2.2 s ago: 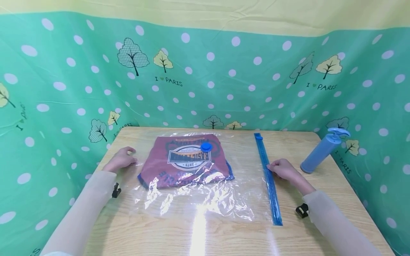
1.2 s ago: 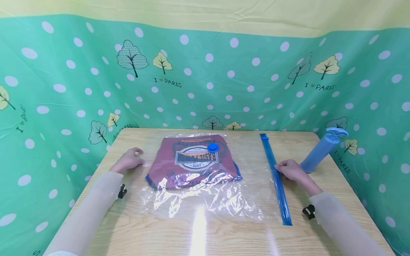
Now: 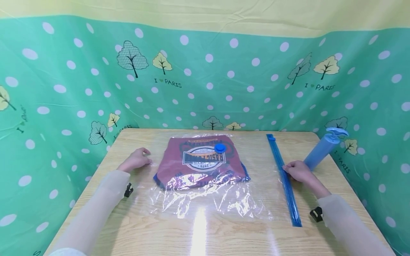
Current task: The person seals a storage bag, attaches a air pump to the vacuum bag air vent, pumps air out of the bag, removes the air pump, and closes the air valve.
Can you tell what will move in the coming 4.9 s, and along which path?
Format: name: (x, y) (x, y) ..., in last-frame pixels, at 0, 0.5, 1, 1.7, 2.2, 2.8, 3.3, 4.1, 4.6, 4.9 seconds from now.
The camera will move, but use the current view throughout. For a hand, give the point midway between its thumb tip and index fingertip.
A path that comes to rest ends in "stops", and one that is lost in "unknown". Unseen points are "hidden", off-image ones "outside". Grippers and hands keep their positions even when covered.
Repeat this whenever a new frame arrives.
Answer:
right hand: (285, 172) (285, 167) (269, 156) (226, 147) (215, 147) stops

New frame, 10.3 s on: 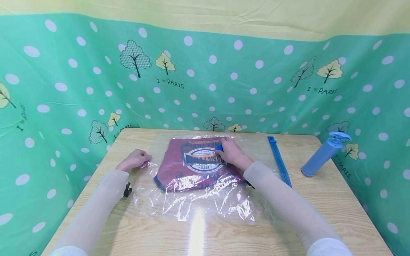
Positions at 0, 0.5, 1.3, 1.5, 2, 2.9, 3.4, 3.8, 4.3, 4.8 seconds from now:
round blue valve cap: (220, 148) (219, 148) (219, 150) (220, 149) (223, 148) (231, 150) (236, 153) (240, 156) (246, 158) (253, 162)
right hand: (215, 147) (215, 148) (217, 151) (217, 151) (220, 149) (227, 150) (232, 154) (236, 156) (241, 159) (249, 162)

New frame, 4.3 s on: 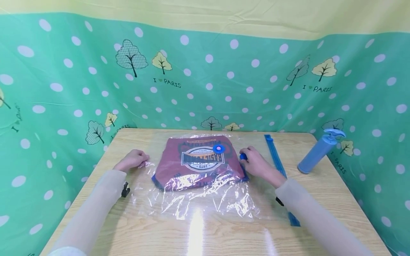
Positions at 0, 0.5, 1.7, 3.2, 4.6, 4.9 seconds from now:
round blue valve cap: (243, 156) (250, 160) (268, 168) (300, 184) (307, 192) (307, 193)
right hand: (239, 157) (247, 160) (262, 168) (296, 184) (303, 191) (312, 179)

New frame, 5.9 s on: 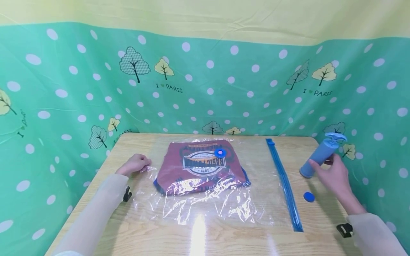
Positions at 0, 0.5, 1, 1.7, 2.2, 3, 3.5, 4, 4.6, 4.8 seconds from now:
blue hand air pump: (320, 155) (320, 155) (320, 155) (320, 155) (319, 151) (312, 146) (306, 145) (303, 143) (300, 142) (298, 142)
right hand: (321, 158) (321, 157) (320, 157) (320, 157) (318, 154) (312, 149) (306, 148) (303, 144) (299, 144) (297, 144)

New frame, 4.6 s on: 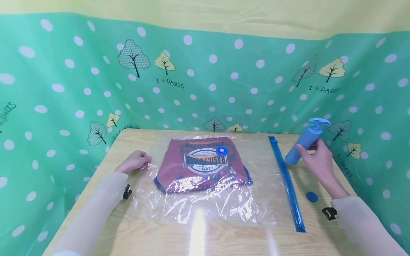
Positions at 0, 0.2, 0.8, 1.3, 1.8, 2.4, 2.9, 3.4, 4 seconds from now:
blue hand air pump: (305, 142) (304, 142) (293, 140) (286, 137) (281, 133) (272, 131) (262, 129) (254, 128) (240, 127)
right hand: (304, 143) (302, 143) (291, 142) (283, 138) (277, 134) (270, 132) (260, 131) (251, 129) (236, 127)

